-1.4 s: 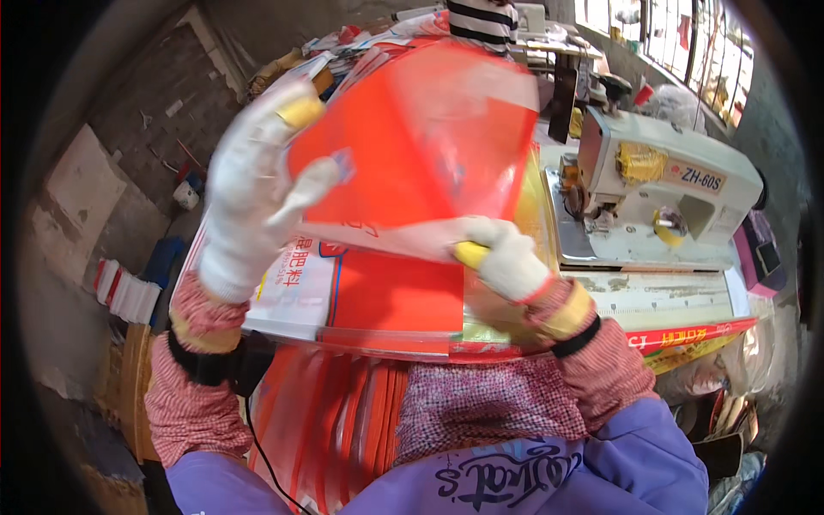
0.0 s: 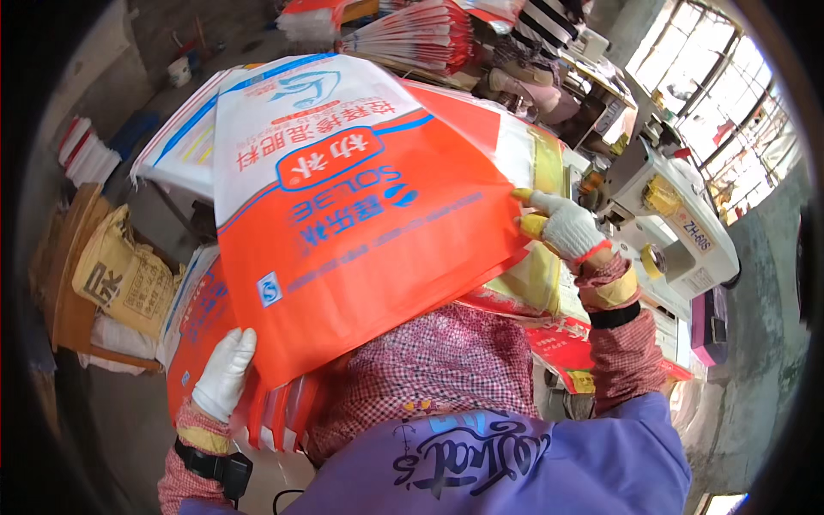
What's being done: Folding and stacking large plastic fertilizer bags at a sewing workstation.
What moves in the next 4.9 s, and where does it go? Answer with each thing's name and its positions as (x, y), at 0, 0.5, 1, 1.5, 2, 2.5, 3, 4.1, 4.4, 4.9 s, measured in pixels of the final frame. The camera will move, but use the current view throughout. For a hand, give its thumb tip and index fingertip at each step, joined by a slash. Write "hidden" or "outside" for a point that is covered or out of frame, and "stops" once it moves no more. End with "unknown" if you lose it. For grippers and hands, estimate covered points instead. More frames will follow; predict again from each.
red and white fertilizer bag: (354, 206) (300, 220) (140, 225) (216, 336) (230, 326) (353, 283) stops
red and white fertilizer bag: (451, 118) (451, 118) (451, 118) (451, 118) (451, 118) (451, 118) (469, 149) (531, 185) (502, 179) (454, 174)
left hand: (250, 328)/(274, 322) (265, 329)/(279, 319) (95, 315)/(99, 311) (275, 441)/(275, 436) (291, 445)/(285, 451) (463, 264)/(458, 251) (489, 241)/(488, 228) (480, 318)/(473, 317) (486, 296)/(491, 275) (378, 137)/(374, 139)
right hand: (521, 220)/(518, 195) (504, 249)/(494, 217) (294, 199)/(288, 179) (302, 282)/(312, 283) (331, 278)/(347, 266) (393, 339)/(386, 328) (476, 311)/(469, 302) (517, 252)/(506, 275) (500, 249)/(501, 254) (502, 254)/(506, 259)

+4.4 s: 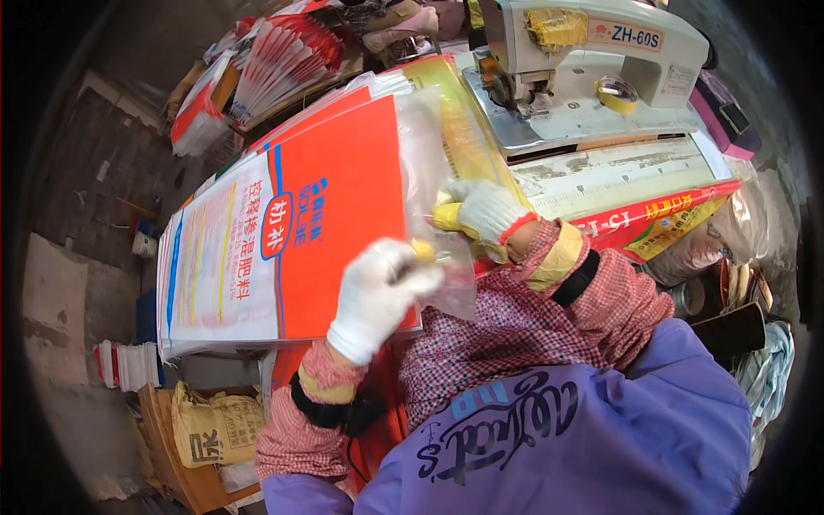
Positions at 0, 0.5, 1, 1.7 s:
red and white fertilizer bag: (290, 229) (292, 240) (293, 276) (309, 336)
left hand: (438, 280)/(432, 255) (240, 243)/(239, 246) (402, 438)/(402, 432) (373, 173)/(380, 161)
right hand: (432, 219)/(442, 218) (438, 221)/(451, 218) (428, 135)/(416, 131) (314, 229)/(305, 209)

